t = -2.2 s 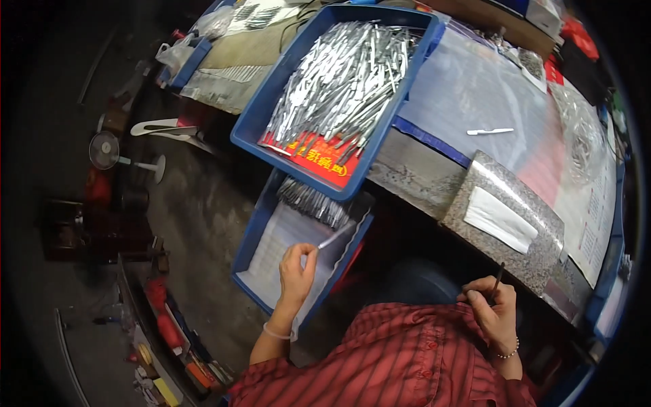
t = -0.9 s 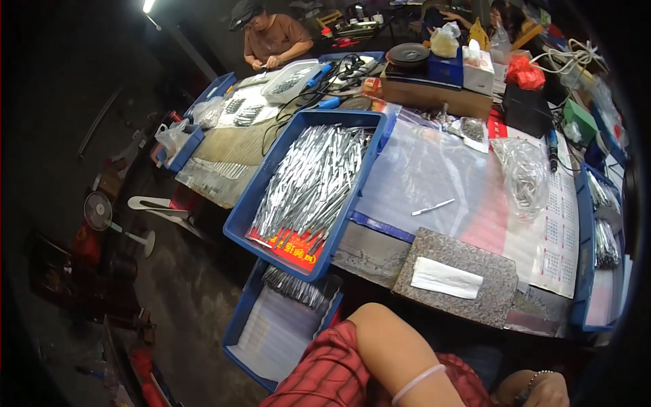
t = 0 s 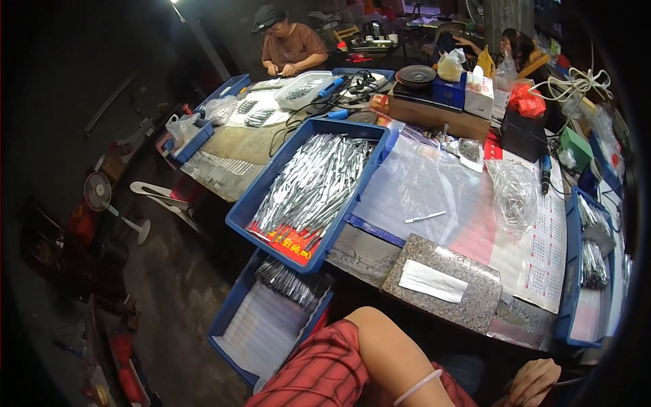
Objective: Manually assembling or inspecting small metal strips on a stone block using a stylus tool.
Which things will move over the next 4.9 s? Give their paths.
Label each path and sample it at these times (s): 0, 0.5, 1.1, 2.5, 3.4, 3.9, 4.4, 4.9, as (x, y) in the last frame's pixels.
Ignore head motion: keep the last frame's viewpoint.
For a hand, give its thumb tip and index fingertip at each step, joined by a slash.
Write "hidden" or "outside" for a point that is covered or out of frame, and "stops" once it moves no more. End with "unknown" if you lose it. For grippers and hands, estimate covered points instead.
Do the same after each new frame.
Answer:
dark stylus tool: (554, 384) (555, 377) (506, 370) (472, 358) (508, 214) (525, 198) (540, 270) (489, 316)
thin silver metal strip: (425, 217) (425, 217) (425, 217) (424, 211) (397, 336) (419, 338) (434, 332) (437, 348)
short narrow silvery piece: hidden hidden hidden hidden hidden hidden (487, 280) (463, 327)
left hand: outside outside outside (413, 216)/(413, 214) (389, 337)/(398, 333) (421, 334)/(430, 324) (429, 322)/(439, 306) (437, 328)/(441, 326)
right hand: outside/(519, 405) (516, 401)/(512, 399) (486, 385)/(481, 383) (447, 371)/(446, 368) (518, 223)/(517, 223) (525, 207)/(527, 205) (508, 277)/(509, 276) (457, 331)/(456, 323)

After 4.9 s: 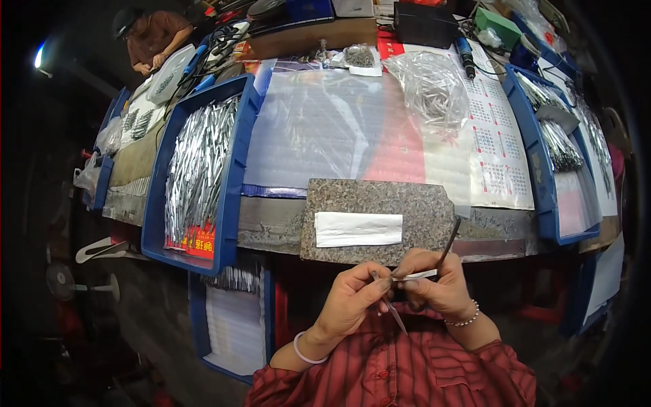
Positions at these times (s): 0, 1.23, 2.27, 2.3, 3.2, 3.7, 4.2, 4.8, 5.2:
dark stylus tool: (446, 251) (396, 343) hidden hidden (453, 261) (433, 250) (419, 287) (355, 245) (447, 249)
thin silver metal strip: (392, 309) (376, 291) (361, 236) (360, 236) (361, 229) (356, 230) (341, 233) (323, 238) (349, 231)
short narrow silvery piece: (415, 276) (377, 296) hidden hidden hidden hidden hidden hidden hidden
left hand: (384, 283)/(389, 277) (363, 282)/(376, 279) (348, 249)/(349, 239) (348, 246)/(349, 237) (347, 246)/(352, 236) (347, 246)/(350, 237) (333, 243)/(331, 235) stops
right hand: (409, 283)/(403, 273) (392, 311)/(384, 301) (401, 264)/(405, 242) (409, 259)/(408, 238) (415, 255)/(413, 226) (399, 244)/(394, 230) (345, 259)/(353, 243) (329, 247)/(335, 236) (421, 242)/(415, 232)

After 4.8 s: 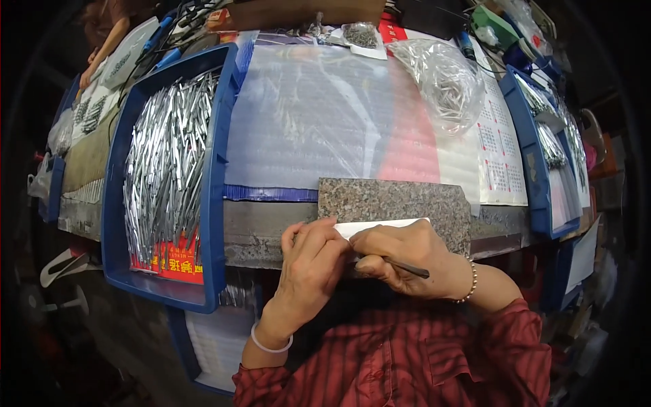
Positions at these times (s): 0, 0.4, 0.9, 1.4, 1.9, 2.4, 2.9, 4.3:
dark stylus tool: (392, 263) (501, 266) (471, 265) (448, 264) (438, 273) (383, 302) (347, 310) hidden
thin silver metal strip: (354, 258) (379, 249) (382, 265) (379, 301) (371, 309) (343, 333) (213, 294) hidden
left hand: (344, 259)/(348, 250) (343, 256)/(345, 251) (337, 280)/(341, 274) (343, 315)/(344, 313) (340, 324)/(338, 319) (319, 342)/(320, 336) (216, 295)/(214, 297) (146, 245)/(145, 239)
right hand: (361, 268)/(365, 253) (482, 263)/(460, 247) (473, 253)/(457, 243) (413, 290)/(407, 283) (404, 297)/(399, 292) (367, 321)/(362, 312) (350, 326)/(347, 317) outside

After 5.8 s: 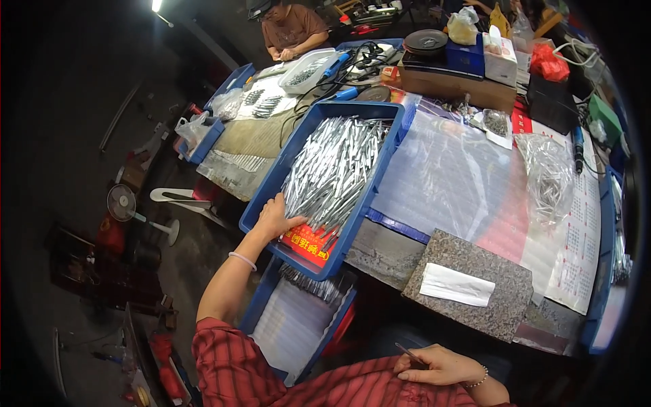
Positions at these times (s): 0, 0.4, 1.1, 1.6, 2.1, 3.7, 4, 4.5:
dark stylus tool: (412, 355) (410, 361) (405, 363) (403, 368) (401, 372) (503, 329) (483, 340) (469, 338)
bunch of silver metal strips: hidden (295, 203) (290, 195) (273, 173) (436, 159) (464, 190) (466, 187) (466, 185)
left hand: (303, 222)/(281, 200) (294, 215)/(283, 194) (283, 200)/(277, 193) (259, 178)/(257, 172) (410, 170)/(413, 153) (447, 217)/(448, 203) (454, 202)/(449, 179) (455, 200)/(451, 168)

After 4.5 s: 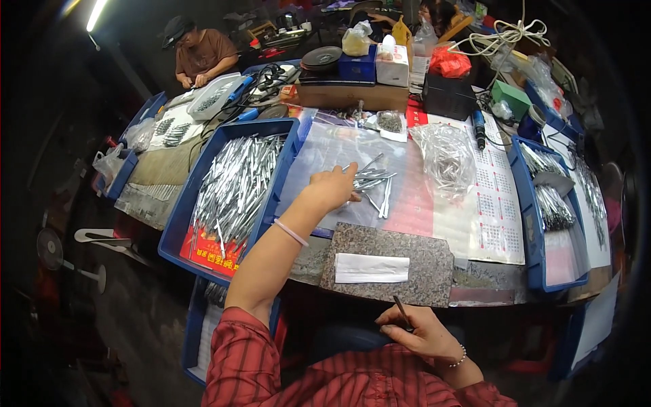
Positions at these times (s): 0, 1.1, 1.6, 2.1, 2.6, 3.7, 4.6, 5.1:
dark stylus tool: (403, 313) (444, 160) (442, 161) (462, 254) (424, 295) (413, 353) (389, 373) (393, 352)
thin silver metal strip: hidden (363, 303) (368, 313) (386, 326) (384, 333) (383, 319) (374, 332) (373, 310)
short narrow silvery piece: hidden hidden hidden (425, 298) (391, 315) (382, 317) hidden hidden
left hand: (358, 196)/(351, 168) (349, 307)/(350, 299) (352, 302)/(362, 294) (379, 306)/(386, 295) (379, 310)/(382, 305) (370, 305)/(377, 298) (363, 328)/(373, 330) (361, 314)/(367, 300)
right hand: (388, 331)/(384, 321) (452, 181)/(449, 179) (450, 180)/(451, 175) (427, 287)/(424, 255) (400, 323)/(393, 307) (398, 335)/(393, 319) (395, 340)/(388, 332) (395, 322)/(385, 310)

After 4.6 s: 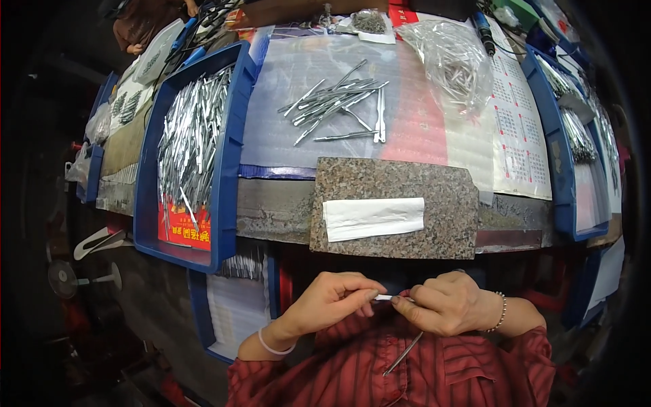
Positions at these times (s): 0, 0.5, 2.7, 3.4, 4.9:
dark stylus tool: (407, 351) (409, 333) (432, 250) (438, 252) (453, 254)
thin silver metal strip: (384, 297) (380, 276) (373, 233) (368, 234) (378, 292)
left hand: (370, 293)/(383, 292) (365, 280)/(370, 265) (354, 240)/(357, 229) (341, 239)/(342, 230) (346, 300)/(343, 297)
right hand: (411, 306)/(402, 299) (409, 289)/(396, 277) (378, 247)/(385, 233) (386, 255)/(386, 223) (413, 282)/(409, 277)

